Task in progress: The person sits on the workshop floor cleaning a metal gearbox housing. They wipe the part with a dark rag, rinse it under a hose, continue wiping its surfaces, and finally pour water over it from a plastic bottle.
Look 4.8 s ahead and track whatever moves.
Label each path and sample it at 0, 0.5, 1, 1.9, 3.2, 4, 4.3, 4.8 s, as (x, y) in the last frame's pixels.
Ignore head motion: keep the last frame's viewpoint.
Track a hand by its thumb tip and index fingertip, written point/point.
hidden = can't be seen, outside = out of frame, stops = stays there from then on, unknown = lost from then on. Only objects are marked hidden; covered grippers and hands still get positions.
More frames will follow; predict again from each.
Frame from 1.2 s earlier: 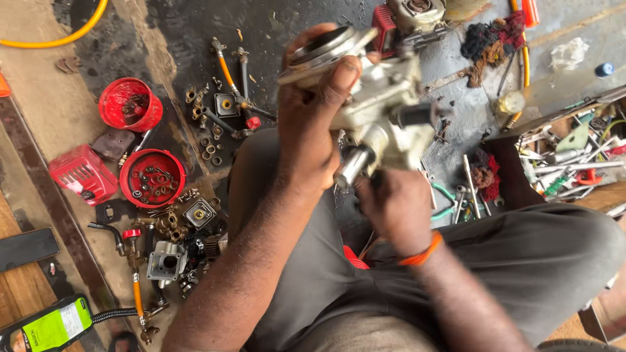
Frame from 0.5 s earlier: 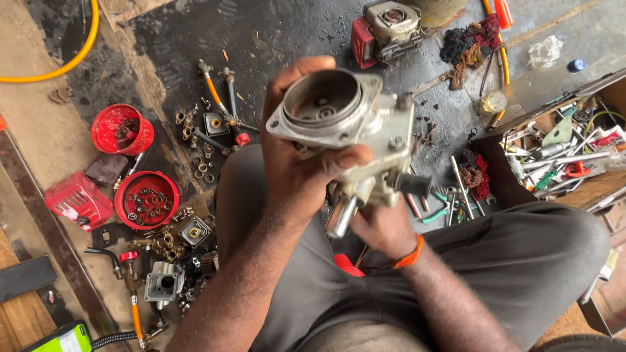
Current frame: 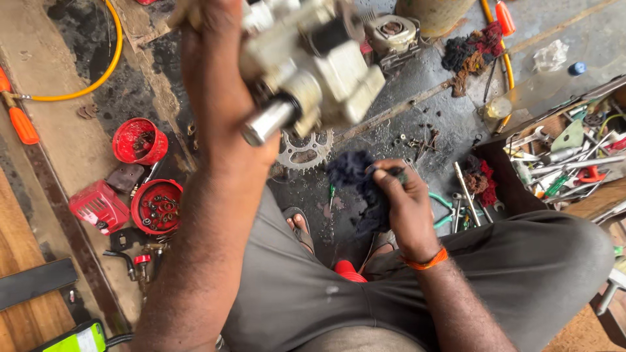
metal gearbox housing: (303, 64) (260, 5) (298, 8) (302, 116) (290, 127) (262, 143) (268, 149) (303, 118)
dark navy rag: (360, 186) (347, 195) (453, 156) (335, 211) hidden (445, 218) stops
clear plastic bottle with blue cap: (533, 92) (533, 92) (533, 92) (533, 92) (533, 92) (533, 92) (535, 94) (534, 39)
left hand: outside outside outside (253, 69)/(276, 68) (244, 83)/(266, 85) (242, 105)/(259, 108) (245, 112)/(259, 115) (264, 94)/(292, 88)
right hand: (377, 174)/(371, 170) (359, 183)/(356, 184) (462, 180)/(496, 137) (317, 195)/(318, 158) (380, 174)/(390, 166) (568, 86)/(519, 81) (562, 86)/(525, 82) (550, 0)/(538, 8)

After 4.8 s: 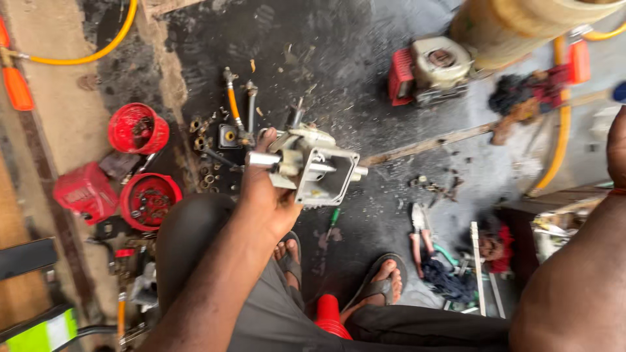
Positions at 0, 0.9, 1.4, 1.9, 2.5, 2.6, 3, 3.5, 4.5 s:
metal gearbox housing: (311, 168) (370, 206) (373, 207) (375, 201) (371, 204) stops
clear plastic bottle with blue cap: (611, 122) outside outside outside outside outside outside outside outside
left hand: (271, 134)/(304, 131) (326, 177)/(353, 180) (327, 176)/(355, 178) (330, 185)/(359, 182) (322, 178)/(355, 176) (321, 177)/(353, 175) (326, 181)/(354, 181) (337, 191)/(366, 189) (335, 191)/(364, 186)
right hand: outside (405, 333)/(485, 270) (397, 325)/(479, 264) outside/(495, 299) outside/(497, 281) (403, 330)/(482, 273) outside/(492, 275) outside/(548, 322) (397, 343)/(478, 285)

